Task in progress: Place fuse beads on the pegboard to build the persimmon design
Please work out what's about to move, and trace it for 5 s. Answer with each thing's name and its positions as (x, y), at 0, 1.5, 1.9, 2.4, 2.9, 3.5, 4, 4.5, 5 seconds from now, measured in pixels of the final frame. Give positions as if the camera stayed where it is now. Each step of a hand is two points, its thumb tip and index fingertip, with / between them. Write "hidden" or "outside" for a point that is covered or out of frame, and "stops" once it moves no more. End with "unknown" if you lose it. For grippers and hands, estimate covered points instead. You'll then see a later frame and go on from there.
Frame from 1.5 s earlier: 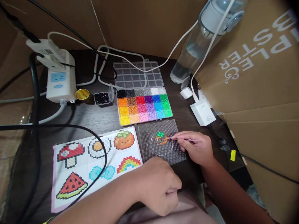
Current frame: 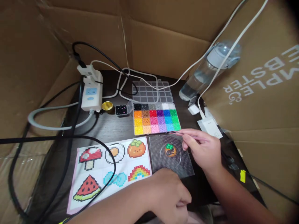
pink tweezers: (186, 135) (192, 158) (191, 146) (168, 120) (176, 116) (196, 120) (197, 120) (191, 120) (194, 120)
left hand: (181, 212)/(175, 208) (180, 207)/(175, 206) (180, 209)/(175, 206) (179, 214)/(173, 208) (180, 214)/(174, 208) (205, 218)/(187, 217) (172, 156)/(158, 169) (170, 157)/(159, 166) (161, 146)/(152, 155)
right hand: (184, 134)/(180, 132) (188, 157)/(183, 156) (193, 147)/(189, 146) (159, 119)/(157, 120) (175, 112)/(171, 113) (190, 114)/(186, 115) (190, 117)/(187, 112) (189, 118)/(187, 117) (191, 118)/(188, 118)

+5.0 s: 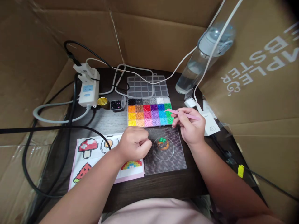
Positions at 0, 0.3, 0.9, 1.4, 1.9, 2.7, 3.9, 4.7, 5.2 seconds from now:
pink tweezers: (182, 114) (181, 114) (182, 113) (182, 112) (182, 113) (186, 112) (181, 114) (180, 116) (180, 153)
left hand: (147, 139)/(136, 147) (148, 141)/(137, 147) (150, 157)/(144, 160) (152, 157)/(145, 159) (152, 157)/(149, 159) (166, 176)/(167, 171) (155, 164)/(158, 151) stops
right hand: (179, 111)/(177, 112) (178, 112)/(176, 111) (180, 109)/(178, 109) (180, 109)/(178, 109) (178, 109)/(177, 110) (183, 108)/(180, 109) (178, 110)/(176, 111) (174, 113)/(174, 112) (177, 152)/(174, 151)

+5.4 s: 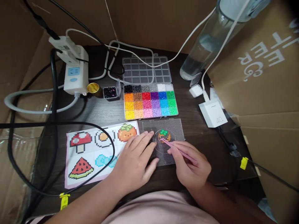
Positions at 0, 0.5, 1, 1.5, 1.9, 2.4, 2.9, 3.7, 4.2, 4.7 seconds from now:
pink tweezers: (180, 152) (178, 150) (177, 150) (177, 150) (177, 151) (184, 151) (207, 136) (203, 137) (210, 144) (220, 147)
right hand: (172, 150)/(171, 146) (171, 149)/(169, 144) (170, 149)/(168, 145) (171, 149)/(168, 144) (172, 149)/(169, 145) (177, 150)/(175, 146) (206, 134)/(202, 132) (207, 135)/(203, 136) (213, 141)/(210, 144) (214, 142)/(211, 136)

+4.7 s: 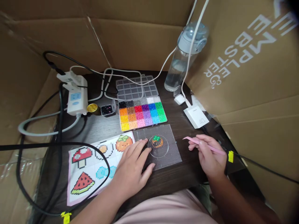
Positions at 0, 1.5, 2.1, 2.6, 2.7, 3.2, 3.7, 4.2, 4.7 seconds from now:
pink tweezers: (204, 144) (193, 149) (192, 144) (170, 119) (170, 119) (164, 129) (162, 130) (162, 129) (164, 128)
right hand: (198, 141)/(196, 136) (187, 146)/(182, 146) (189, 143)/(185, 140) (163, 118)/(160, 117) (165, 118)/(162, 116) (161, 130)/(156, 126) (159, 130)/(154, 128) (160, 129)/(155, 127) (160, 128)/(155, 124)

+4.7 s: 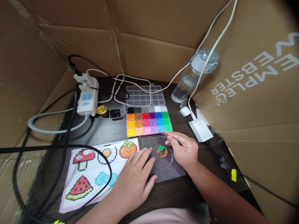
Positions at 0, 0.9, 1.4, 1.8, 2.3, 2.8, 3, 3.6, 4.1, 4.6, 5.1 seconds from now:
pink tweezers: (173, 138) (171, 129) (172, 129) (180, 126) (185, 123) (185, 125) stops
right hand: (169, 137)/(165, 133) (168, 125)/(167, 125) (169, 125)/(168, 125) (181, 122)/(179, 123) (187, 121)/(185, 120) (186, 122)/(186, 122) (185, 123)/(185, 122) stops

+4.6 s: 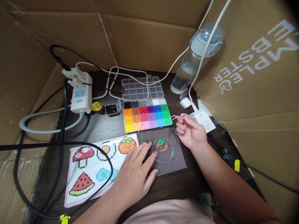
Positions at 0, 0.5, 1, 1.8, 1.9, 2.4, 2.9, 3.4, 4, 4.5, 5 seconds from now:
pink tweezers: (183, 118) (183, 118) (183, 118) (180, 123) (180, 124) (179, 126) (177, 126) (177, 126) (181, 121) (174, 114) (163, 117)
right hand: (184, 116)/(183, 116) (183, 117)/(183, 116) (182, 117)/(182, 116) (181, 123)/(181, 120) (181, 124)/(182, 121) (179, 126)/(180, 122) (177, 127)/(179, 123) (176, 126)/(178, 123) (179, 121)/(181, 120) (165, 117)/(165, 115) (155, 116)/(154, 117)

